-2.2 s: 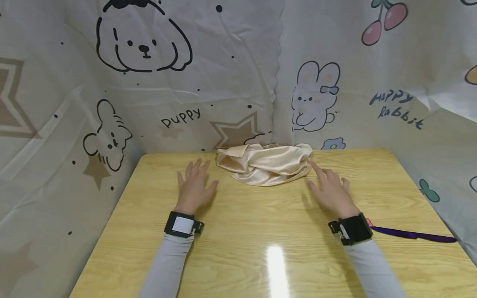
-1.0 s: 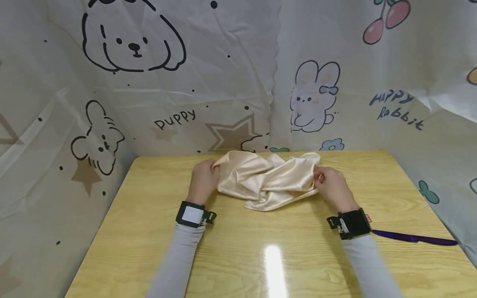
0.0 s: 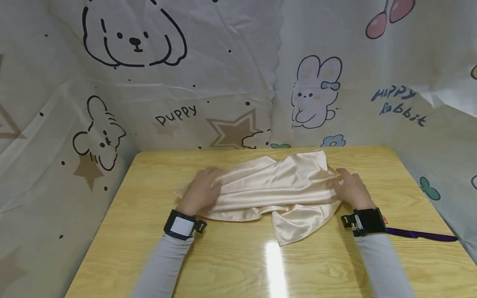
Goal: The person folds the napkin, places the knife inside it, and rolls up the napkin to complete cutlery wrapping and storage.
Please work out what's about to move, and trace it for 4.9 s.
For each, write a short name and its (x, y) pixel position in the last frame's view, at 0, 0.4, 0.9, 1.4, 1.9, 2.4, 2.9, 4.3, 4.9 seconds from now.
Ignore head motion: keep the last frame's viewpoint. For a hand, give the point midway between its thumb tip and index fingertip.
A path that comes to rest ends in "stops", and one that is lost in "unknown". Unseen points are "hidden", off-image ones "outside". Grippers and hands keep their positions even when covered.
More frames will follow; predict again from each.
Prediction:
peach satin napkin: (272, 190) (272, 194) (272, 219) (271, 221) (272, 207) (274, 211) (270, 211) (272, 215) (272, 225)
left hand: (217, 175) (225, 189) (227, 214) (239, 190) (216, 166) (215, 183) (221, 197) (213, 269) (210, 259)
right hand: (327, 173) (326, 173) (326, 165) (312, 168) (331, 152) (323, 179) (308, 179) (328, 262) (334, 254)

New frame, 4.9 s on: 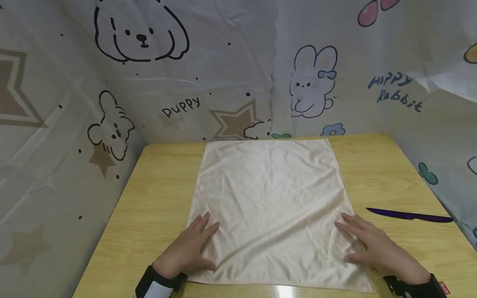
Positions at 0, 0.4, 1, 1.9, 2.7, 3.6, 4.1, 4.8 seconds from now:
peach satin napkin: (271, 207) (271, 210) (270, 213) (270, 209) (271, 208) (295, 193) (298, 185) (301, 186)
left hand: (213, 240) (208, 253) (201, 210) (183, 193) (184, 194) stops
right hand: (331, 235) (339, 238) (331, 233) (199, 276) (214, 232) (299, 149) (313, 142) (316, 145)

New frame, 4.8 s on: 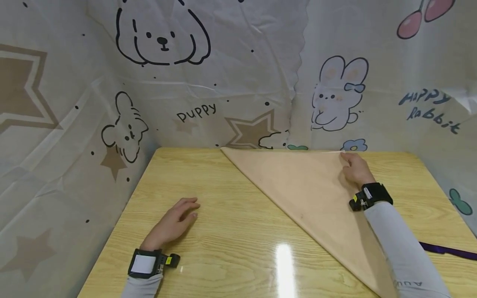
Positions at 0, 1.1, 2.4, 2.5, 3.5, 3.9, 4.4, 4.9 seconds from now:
peach satin napkin: (317, 200) (320, 202) (300, 199) (293, 201) (280, 215) stops
purple knife: (443, 250) (443, 250) (443, 250) (443, 250) (443, 250) (443, 250) (441, 249) (420, 236)
right hand: (336, 159) (367, 214) (392, 263) (390, 258) (383, 239) (405, 239) (436, 246) (413, 239)

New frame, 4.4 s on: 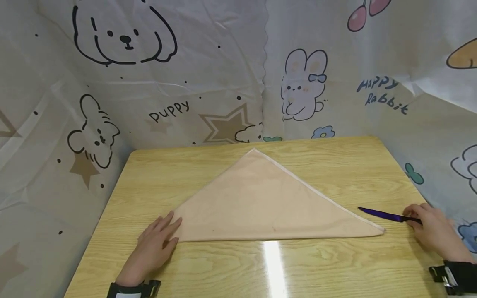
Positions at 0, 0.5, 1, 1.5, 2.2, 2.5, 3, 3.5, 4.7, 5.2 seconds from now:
peach satin napkin: (259, 204) (259, 204) (259, 204) (259, 204) (259, 204) (258, 204) (258, 204) (263, 203) (274, 203) (274, 202)
purple knife: (398, 218) (380, 209) (281, 222) (268, 227) (253, 233) stops
left hand: (178, 225) (177, 225) (178, 225) (178, 224) (153, 224) (146, 231) (146, 229) (187, 206) (289, 232) (226, 199)
right hand: (395, 216) (375, 212) (284, 219) unknown

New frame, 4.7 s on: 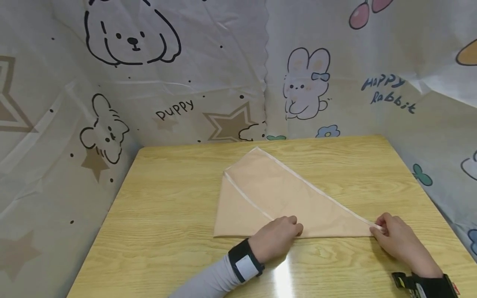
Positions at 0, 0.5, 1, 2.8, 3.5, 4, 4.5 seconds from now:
peach satin napkin: (276, 201) (276, 200) (269, 201) (253, 195) (254, 190) (256, 188) (256, 187)
left hand: (289, 230) (226, 196) (187, 199) (223, 233) (225, 222) (228, 211) (236, 213)
right hand: (363, 223) (363, 222) (337, 208) (261, 232) (263, 223) (260, 206) (258, 219)

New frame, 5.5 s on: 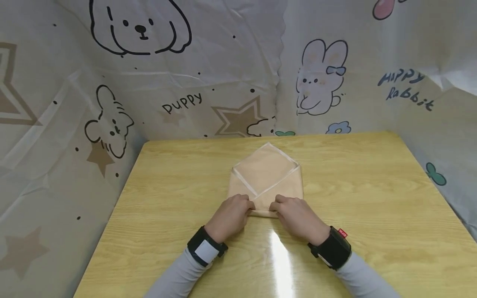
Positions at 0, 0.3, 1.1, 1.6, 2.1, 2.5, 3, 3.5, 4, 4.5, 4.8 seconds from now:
left hand: (247, 208) (243, 206) (243, 209) (243, 208) (244, 201) (244, 198) (241, 202) (242, 203) (244, 201) (244, 197) (244, 196)
right hand: (267, 209) (267, 209) (270, 209) (271, 209) (270, 204) (272, 199) (276, 203) (276, 203) (276, 200) stops

